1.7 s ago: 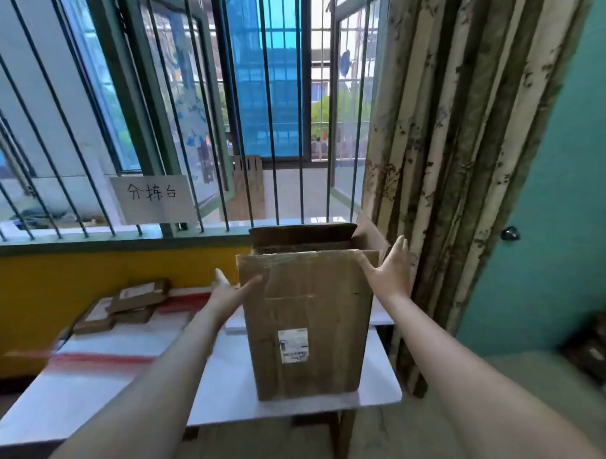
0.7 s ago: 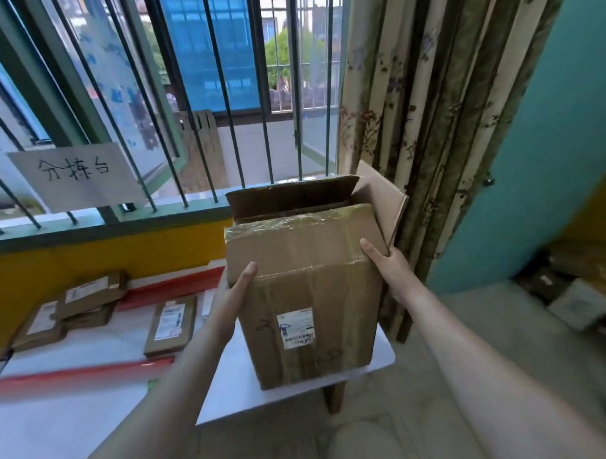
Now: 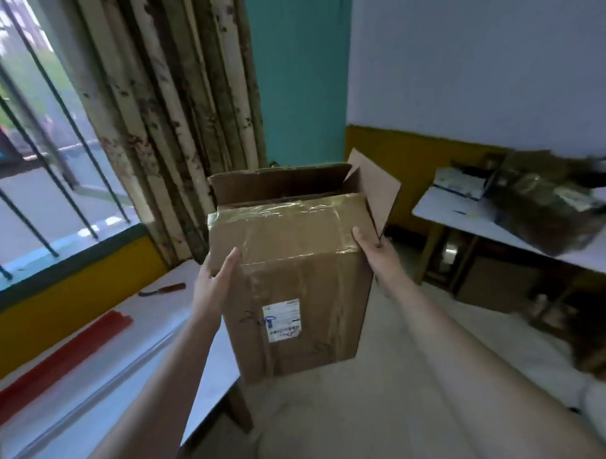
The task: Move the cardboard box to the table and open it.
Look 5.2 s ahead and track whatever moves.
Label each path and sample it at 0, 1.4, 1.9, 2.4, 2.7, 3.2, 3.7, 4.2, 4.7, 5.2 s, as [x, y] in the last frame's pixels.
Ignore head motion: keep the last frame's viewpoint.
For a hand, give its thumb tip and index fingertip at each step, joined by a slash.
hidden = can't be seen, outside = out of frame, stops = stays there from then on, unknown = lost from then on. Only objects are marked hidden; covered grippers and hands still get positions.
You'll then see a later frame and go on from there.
tall brown cardboard box with white label: [295, 276] outside outside outside outside outside outside outside outside outside
left hand: [240, 247]/[233, 246] outside outside outside outside outside outside outside outside outside
right hand: [354, 221]/[359, 225] outside outside outside outside outside outside outside outside outside

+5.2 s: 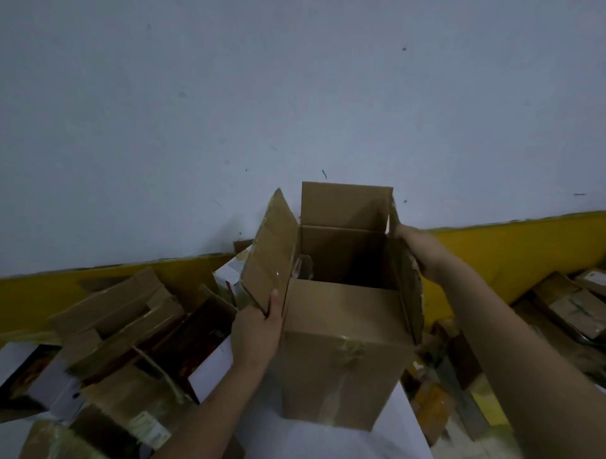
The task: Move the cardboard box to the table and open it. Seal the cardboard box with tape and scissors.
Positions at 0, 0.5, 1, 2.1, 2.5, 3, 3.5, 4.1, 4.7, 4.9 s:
tall brown cardboard box with white label: [343, 317] [343, 322] [326, 322] stops
left hand: [276, 293]/[278, 328] [281, 310]/[280, 337] [37, 413]/[51, 389] outside outside outside outside outside outside outside
right hand: [390, 233]/[389, 243] [385, 234]/[379, 247] [77, 318]/[102, 274] outside outside outside outside outside outside outside

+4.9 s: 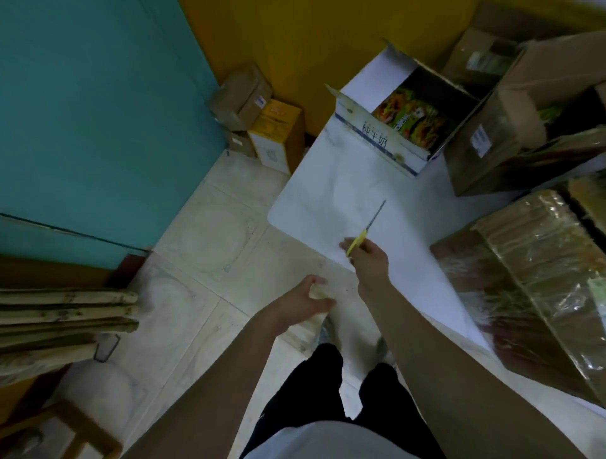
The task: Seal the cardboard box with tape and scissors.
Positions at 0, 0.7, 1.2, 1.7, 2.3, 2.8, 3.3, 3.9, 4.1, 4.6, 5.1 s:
yellow-handled scissors: [364, 234] outside hidden hidden hidden hidden hidden hidden hidden hidden hidden
roll of clear packing tape: [305, 322] [568, 418] outside outside outside hidden hidden hidden hidden hidden hidden
left hand: [334, 298]/[327, 282] outside outside outside outside unknown
right hand: [343, 248]/[343, 243] outside unknown

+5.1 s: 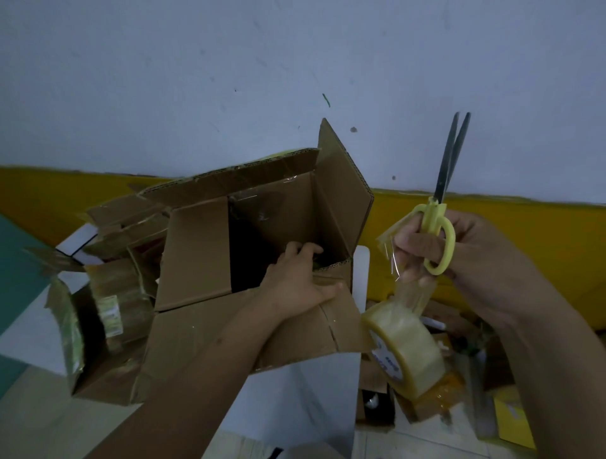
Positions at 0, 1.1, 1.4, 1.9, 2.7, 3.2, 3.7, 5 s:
tall brown cardboard box with white label: [260, 279] [255, 262] stops
yellow-handled scissors: [437, 203] [389, 200] [353, 207] [334, 177] [312, 170] [303, 200] [304, 198] [389, 293]
roll of clear packing tape: [402, 350] [361, 349] [340, 332] [346, 304] [344, 332] [344, 336] [346, 347] [346, 339]
left hand: [343, 283]/[323, 245] [296, 229]/[292, 205] [303, 285]/[312, 300] [356, 288]/[355, 299] [345, 307]/[358, 319] [345, 308]/[356, 325] [340, 322]/[352, 341] [345, 316]/[353, 307]
right hand: [398, 234]/[397, 243] [359, 235]/[359, 243] [328, 237]/[330, 244] [311, 203]/[312, 207] [314, 201]/[306, 199] [318, 214]/[320, 218] [320, 196]/[327, 197] [390, 312]/[405, 293]

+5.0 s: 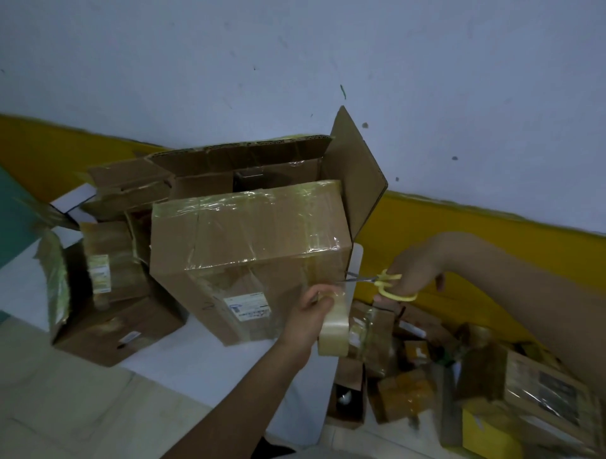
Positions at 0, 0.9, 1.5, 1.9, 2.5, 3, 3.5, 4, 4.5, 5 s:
yellow-handled scissors: [379, 281] [367, 295] [304, 354] [300, 348] [302, 358] stops
roll of clear packing tape: [331, 322] [315, 352] [278, 396] [270, 389] [273, 379] [289, 341] [285, 349] [249, 318] [240, 257] [230, 183]
left hand: [333, 300]/[341, 293] [321, 327]/[328, 324] [280, 376]/[291, 368] [274, 368]/[286, 364] [275, 360]/[284, 358] [287, 318]/[299, 313] [284, 324]/[297, 317] [248, 276]/[264, 269] unknown
right hand: [377, 299]/[394, 286] [375, 301]/[396, 308] [314, 365]/[313, 366] [314, 357]/[313, 333] [324, 306]/[326, 311] [313, 239]/[306, 222] [316, 256]/[310, 225] [316, 231]/[298, 210] [300, 228]/[294, 178] [317, 285]/[314, 261]

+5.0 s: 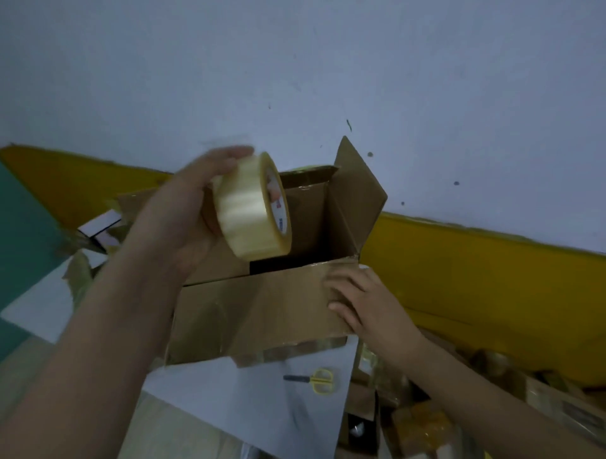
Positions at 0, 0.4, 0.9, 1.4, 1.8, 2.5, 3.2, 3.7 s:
roll of clear packing tape: [253, 206] [277, 256] [327, 282] [334, 282] [352, 296] [370, 340] [383, 331] [377, 333]
left hand: [236, 166]/[255, 154] [265, 223]/[282, 214] [330, 230]/[344, 230] [347, 252]/[330, 223] [373, 254]/[334, 227] [375, 299]/[363, 292] [387, 273]/[368, 274] [374, 280]/[361, 280]
right hand: [327, 300]/[324, 278] [325, 300]/[341, 248] [326, 224]/[325, 212] [324, 206]/[339, 229] [331, 179]/[353, 217] [319, 222]/[336, 233] [319, 227]/[326, 215] [342, 254]/[342, 256]

